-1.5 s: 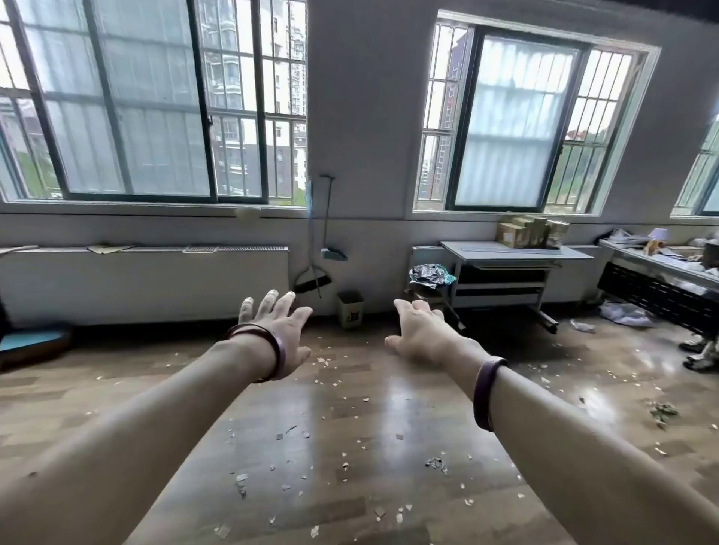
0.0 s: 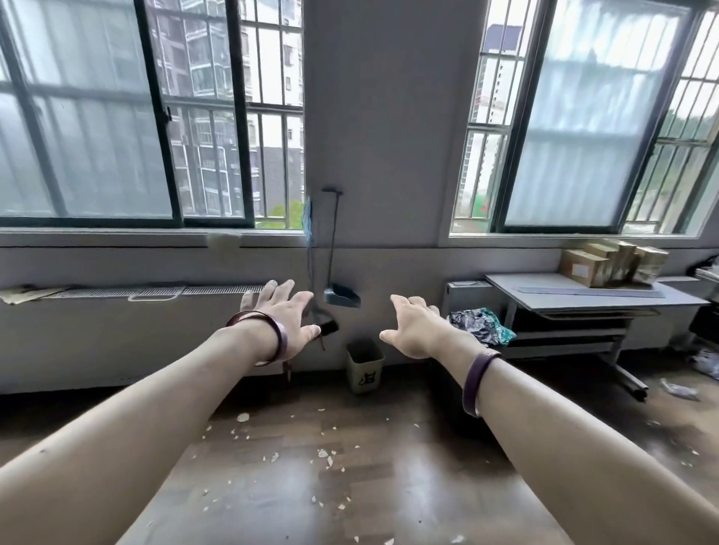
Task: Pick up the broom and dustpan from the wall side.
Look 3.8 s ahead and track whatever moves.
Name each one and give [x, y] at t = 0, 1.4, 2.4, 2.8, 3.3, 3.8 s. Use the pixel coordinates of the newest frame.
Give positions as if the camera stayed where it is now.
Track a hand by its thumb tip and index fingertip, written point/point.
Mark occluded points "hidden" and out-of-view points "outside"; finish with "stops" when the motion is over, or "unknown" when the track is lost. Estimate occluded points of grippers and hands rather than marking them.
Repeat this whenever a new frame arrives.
broom with blue cloth strip: [310, 279] [310, 279] [310, 279] [312, 274] [312, 264] [328, 264]
left hand: [317, 322]/[312, 288] [337, 226]/[333, 215] [316, 214]/[310, 206] [315, 216]/[308, 215] [315, 202]/[312, 204] [328, 203]/[327, 204]
right hand: [382, 329]/[394, 297] [364, 228]/[368, 219] [337, 215]/[344, 208] [333, 213]/[340, 213] [335, 206]/[337, 210] [341, 202]/[343, 204]

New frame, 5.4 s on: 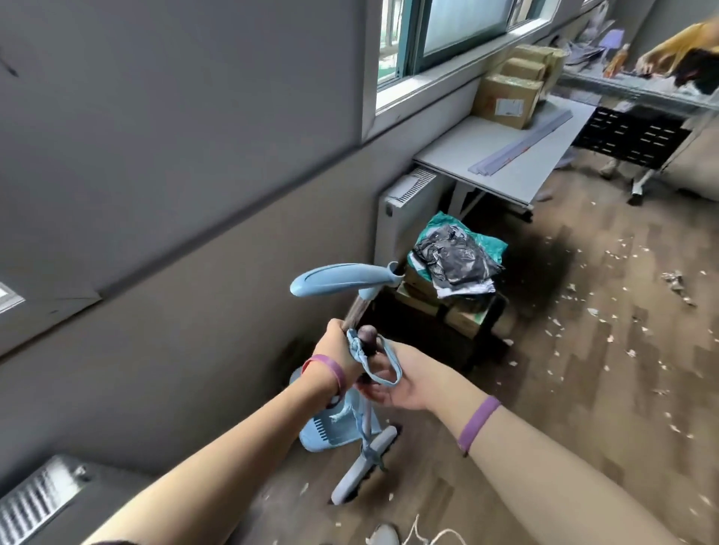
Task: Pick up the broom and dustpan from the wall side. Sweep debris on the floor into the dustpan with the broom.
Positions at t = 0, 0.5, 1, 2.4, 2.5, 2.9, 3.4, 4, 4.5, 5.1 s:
broom with blue cloth strip: [367, 418] [337, 466] [316, 503] [551, 536] outside [500, 533] outside outside outside outside
blue long-handled dustpan: [329, 421] [307, 438] [280, 438] [449, 516] [450, 517] outside outside outside outside outside
left hand: [374, 352]/[354, 336] [280, 400]/[300, 392] [246, 429]/[232, 438] [397, 490]/[400, 506] [386, 491]/[399, 515] outside outside outside outside outside
right hand: [351, 341]/[363, 354] [341, 442]/[334, 443] [317, 519]/[322, 517] outside outside outside outside outside outside outside

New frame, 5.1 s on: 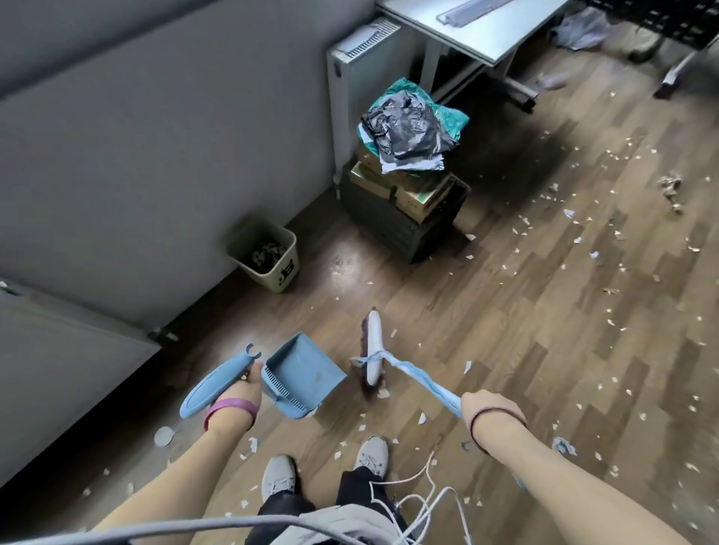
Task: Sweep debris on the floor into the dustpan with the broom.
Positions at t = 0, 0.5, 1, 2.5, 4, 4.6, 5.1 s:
broom with blue cloth strip: [413, 373] [208, 409] [99, 442] [360, 297] [558, 402] [391, 376] [390, 420]
blue long-handled dustpan: [300, 376] [103, 478] [19, 509] [268, 305] [426, 347] [317, 401] [336, 445]
left hand: [259, 361]/[248, 363] [40, 483]/[55, 487] outside [225, 295]/[220, 301] [402, 333]/[412, 330] [298, 356]/[298, 358] [327, 384]/[328, 390]
right hand: [483, 426]/[472, 408] [286, 426]/[267, 420] [159, 452]/[153, 445] [408, 332]/[394, 329] [616, 475]/[597, 457] [444, 432]/[430, 410] [460, 469]/[442, 455]

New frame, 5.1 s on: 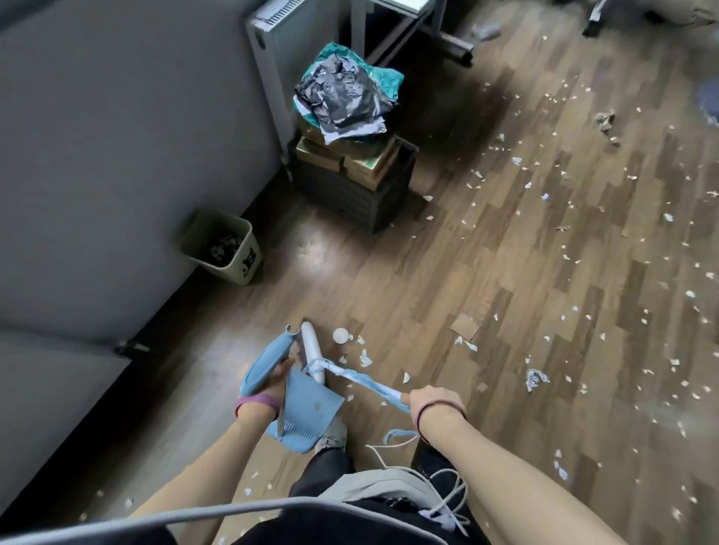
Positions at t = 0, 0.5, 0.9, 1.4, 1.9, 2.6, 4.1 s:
broom with blue cloth strip: [357, 378] [588, 360] [673, 332] [539, 192] [491, 150] [501, 152] [557, 129]
blue long-handled dustpan: [306, 410] [536, 343] [603, 297] [509, 166] [465, 109] [488, 130] [545, 115]
left hand: [288, 355]/[290, 361] [520, 304]/[513, 309] [596, 261]/[592, 263] [519, 165]/[516, 158] [481, 97]/[476, 140] [475, 133]/[477, 137] [544, 122]/[545, 124]
right hand: [426, 408]/[411, 399] [687, 414]/[650, 400] outside [600, 213]/[582, 217] [543, 159]/[529, 166] [560, 159]/[540, 165] [613, 123]/[594, 133]

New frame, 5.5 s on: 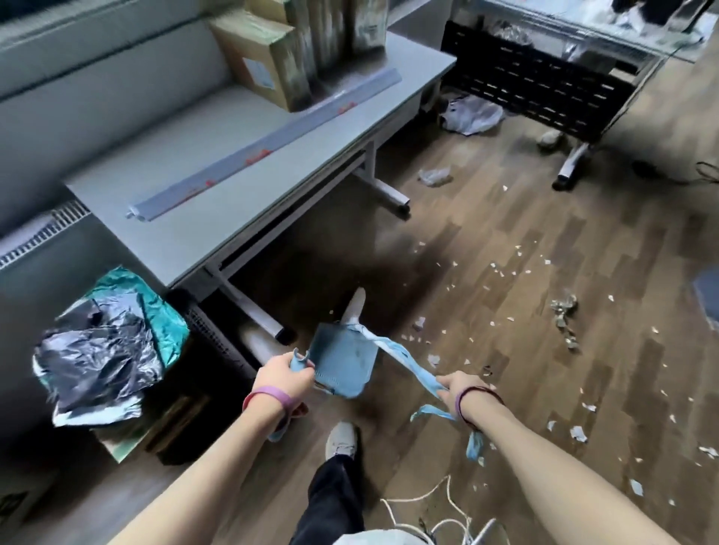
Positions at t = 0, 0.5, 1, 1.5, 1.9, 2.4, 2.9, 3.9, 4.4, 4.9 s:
broom with blue cloth strip: [393, 349] [360, 316] [504, 343] [713, 423] [650, 347] [442, 230] [411, 210] [696, 249] [705, 226] [587, 112]
blue long-handled dustpan: [340, 360] [315, 317] [473, 334] [628, 377] [552, 309] [392, 209] [363, 194] [654, 194] [683, 165] [555, 67]
left hand: [308, 366]/[314, 374] [285, 321]/[292, 322] [449, 336]/[457, 338] [590, 351]/[595, 358] [534, 304]/[540, 308] [378, 218]/[385, 221] [352, 206]/[358, 206] [644, 201]/[644, 207] [659, 162]/[662, 171] [545, 75]/[547, 80]
right hand: [439, 390]/[432, 381] [396, 342]/[393, 340] [565, 380]/[556, 377] outside outside/[700, 384] [486, 259]/[476, 254] [448, 227]/[442, 227] outside outside [616, 124]/[604, 132]

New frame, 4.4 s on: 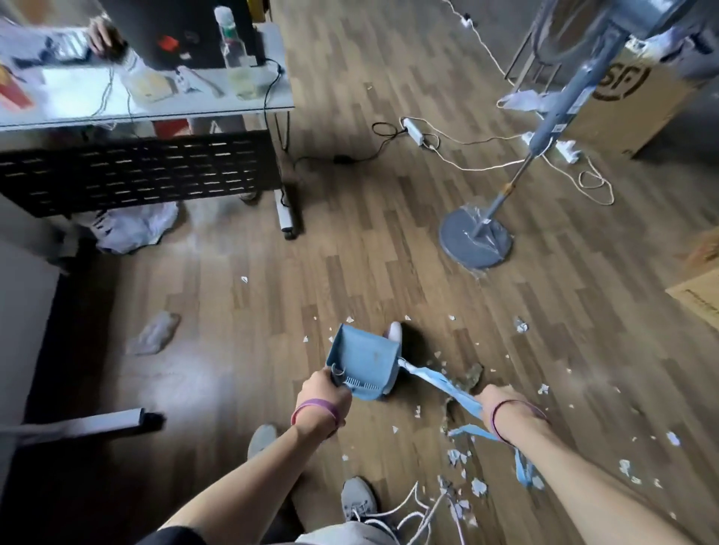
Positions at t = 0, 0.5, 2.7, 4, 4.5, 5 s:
broom with blue cloth strip: [433, 378] [214, 302] [546, 372] [372, 395] [436, 447] [514, 510]
blue long-handled dustpan: [363, 362] [97, 307] [503, 306] [302, 366] [514, 472] [418, 490]
crumpled clear plastic wrapper: [155, 334] [155, 334] [566, 354] [549, 447] stops
left hand: [336, 385]/[348, 385] [86, 340]/[100, 339] [462, 304]/[462, 310] [291, 367]/[292, 376] [492, 461]/[488, 468] [384, 495]/[389, 503]
right hand: [492, 416]/[477, 403] [257, 316]/[254, 319] [585, 426]/[578, 433] [426, 461]/[420, 451] unknown

